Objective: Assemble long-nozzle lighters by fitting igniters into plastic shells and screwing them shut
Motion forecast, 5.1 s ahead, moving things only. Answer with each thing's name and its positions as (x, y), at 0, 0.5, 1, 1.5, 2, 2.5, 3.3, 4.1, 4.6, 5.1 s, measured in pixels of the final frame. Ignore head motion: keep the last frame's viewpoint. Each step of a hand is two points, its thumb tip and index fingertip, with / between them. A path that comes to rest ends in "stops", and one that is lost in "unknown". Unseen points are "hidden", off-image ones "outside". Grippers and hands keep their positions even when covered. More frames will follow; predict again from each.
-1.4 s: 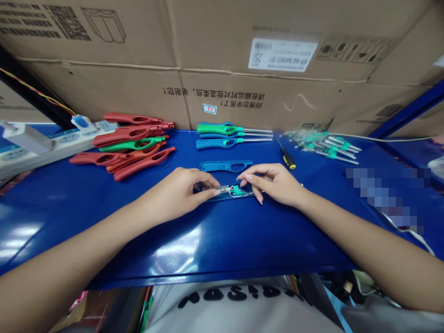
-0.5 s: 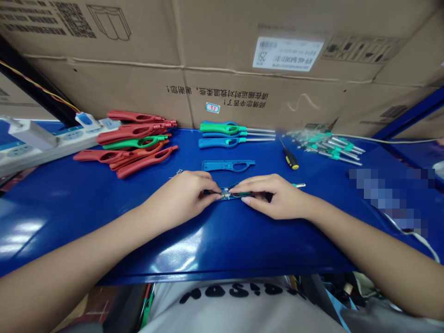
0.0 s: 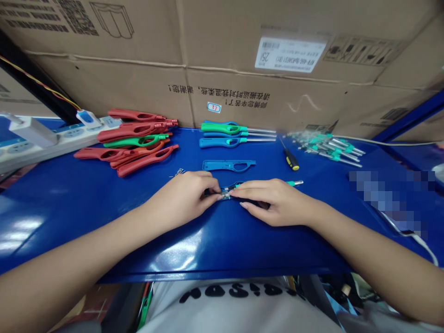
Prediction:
blue plastic lighter shell cover: (229, 166) (229, 166) (229, 166) (229, 166) (229, 166) (229, 166) (231, 168) (239, 179) (239, 191) (238, 192)
blue lighter body with green igniter and metal nozzle: (232, 194) (237, 192) (240, 190) (240, 189) (241, 190) (241, 190) (246, 191) (245, 194) (243, 197) (243, 198)
left hand: (220, 194)/(220, 197) (221, 196)/(221, 195) (229, 204)/(239, 197) (227, 203)/(239, 197) (228, 201)/(239, 195) (227, 198)/(240, 195) (233, 202)/(243, 199) (226, 190)/(234, 177) (225, 199)/(232, 190) (226, 201)/(230, 191)
right hand: (246, 206)/(228, 199) (250, 195)/(237, 190) (251, 196)/(247, 193) (252, 193)/(250, 195) (249, 192)/(246, 191) (253, 191)/(250, 191) (256, 180)/(247, 174) (254, 185)/(245, 167) (251, 200)/(244, 186) (250, 202)/(243, 186)

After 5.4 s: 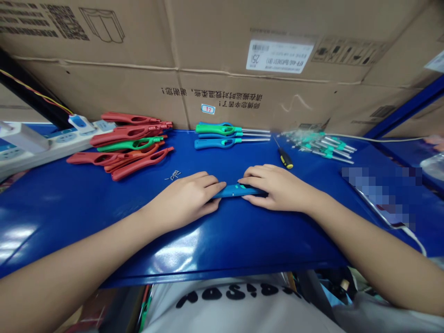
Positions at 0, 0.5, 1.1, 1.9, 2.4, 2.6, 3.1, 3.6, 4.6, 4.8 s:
blue plastic lighter shell cover: (234, 191) (232, 183) (233, 186) (230, 195) (215, 176) (217, 178) (223, 182) (220, 187) (231, 191) (230, 189)
blue lighter body with green igniter and metal nozzle: (238, 194) (236, 187) (242, 187) (235, 198) (224, 176) (227, 177) (231, 182) (229, 187) (237, 190) (237, 189)
left hand: (221, 198)/(226, 188) (221, 187)/(219, 184) (225, 197)/(226, 178) (230, 200)/(225, 193) (216, 183)/(210, 178) (217, 185)/(213, 179) (223, 190)/(223, 178) (223, 191)/(217, 196) (225, 198)/(227, 183) (218, 196)/(221, 185)
right hand: (246, 198)/(239, 186) (245, 189)/(244, 185) (249, 191)/(243, 181) (240, 197)/(232, 191) (262, 170)/(257, 159) (259, 173)/(256, 169) (251, 184)/(247, 176) (251, 185)/(246, 183) (256, 185)/(259, 185) (259, 183)/(261, 178)

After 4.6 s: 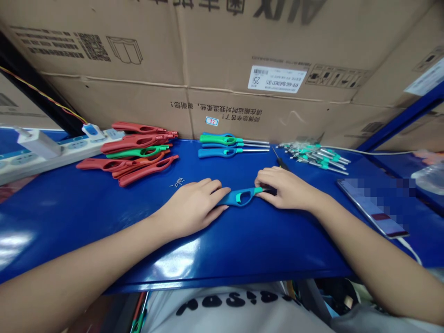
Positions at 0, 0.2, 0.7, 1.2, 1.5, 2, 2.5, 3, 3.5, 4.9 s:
blue plastic lighter shell cover: (233, 198) (233, 197) (234, 202) (233, 207) (235, 209) (251, 205) stops
blue lighter body with green igniter and metal nozzle: (239, 198) (239, 197) (242, 202) (244, 208) (247, 208) (262, 204) stops
black and yellow screwdriver: (281, 162) (281, 162) (291, 157) (205, 176) (208, 170) (264, 159) (263, 163) (267, 171) (284, 183) hidden
small metal screw: hidden hidden hidden (180, 182) (183, 175) (227, 182) (228, 189) (234, 204) (242, 222) hidden
left hand: (227, 205)/(230, 191) (221, 203)/(224, 192) (217, 213)/(222, 202) (227, 217)/(229, 207) (227, 218)/(234, 208) (232, 199)/(232, 181) (229, 194)/(232, 193) (235, 208)/(236, 210) (240, 225)/(242, 231) (231, 214)/(232, 214)
right hand: (257, 194)/(260, 193) (260, 191)/(262, 186) (283, 160)/(285, 149) (220, 176)/(215, 171) (230, 163)/(224, 162) (282, 136)/(276, 148) (278, 142)/(274, 154) (267, 151)/(266, 162) (246, 185)/(252, 157) (248, 197)/(256, 153)

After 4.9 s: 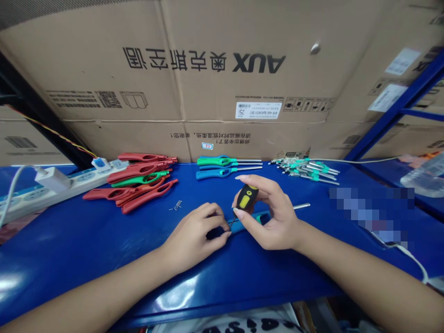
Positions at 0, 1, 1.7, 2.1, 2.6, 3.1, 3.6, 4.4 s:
blue plastic lighter shell cover: (248, 222) (244, 223) (241, 225) (239, 226) (244, 225) stops
black and yellow screwdriver: (243, 203) (245, 192) (240, 196) (236, 194) (234, 195) (231, 197) (238, 198) (237, 198)
left hand: (229, 234)/(230, 234) (230, 238)/(235, 219) (231, 237)/(234, 225) (231, 236)/(235, 227) (231, 237)/(234, 229) (232, 237)/(237, 229) (232, 238)/(237, 228) (232, 237)/(236, 223)
right hand: (240, 215)/(240, 178) (240, 201)/(243, 167) (236, 212)/(233, 175) (229, 213)/(222, 176) (221, 204)/(215, 178) (234, 192)/(219, 174) (230, 200)/(226, 180) (230, 199)/(228, 183)

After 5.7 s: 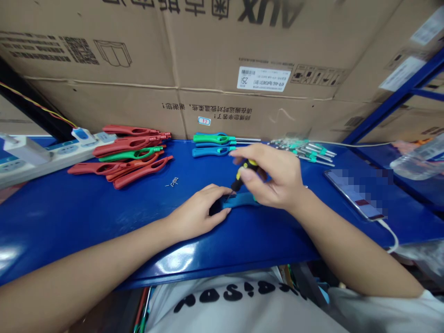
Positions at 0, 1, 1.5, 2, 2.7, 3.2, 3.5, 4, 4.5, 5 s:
black and yellow screwdriver: (241, 179) (239, 175) (238, 175) (232, 171) (232, 182) (230, 173) (232, 175) (231, 173) (234, 175) (239, 174)
right hand: (237, 172)/(229, 157) (236, 168)/(224, 156) (237, 163)/(227, 142) (237, 162)/(217, 146) (229, 179)/(219, 164) (236, 166)/(215, 153) (234, 166)/(224, 155) (238, 164)/(219, 155) (237, 164)/(227, 160) (234, 169)/(224, 154)

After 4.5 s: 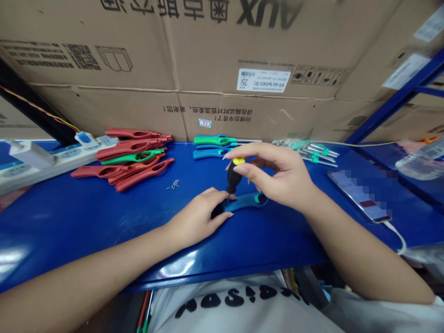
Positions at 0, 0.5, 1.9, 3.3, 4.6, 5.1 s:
blue plastic lighter shell cover: (243, 202) (242, 201) (214, 151) (218, 149) (212, 149) (212, 149)
blue lighter body with green igniter and metal nozzle: (257, 199) (256, 199) (222, 152) stops
black and yellow screwdriver: (234, 178) (238, 177) (277, 160) (273, 159) (279, 161) (279, 162)
left hand: (233, 214)/(238, 201) (232, 214)/(237, 201) (211, 149)/(216, 145) (216, 155)/(219, 146) (131, 182)/(133, 174) (130, 184)/(134, 182)
right hand: (237, 167)/(226, 162) (234, 172)/(223, 157) (278, 172)/(273, 165) (273, 171)/(270, 165) (277, 165)/(278, 161) (275, 165)/(277, 162)

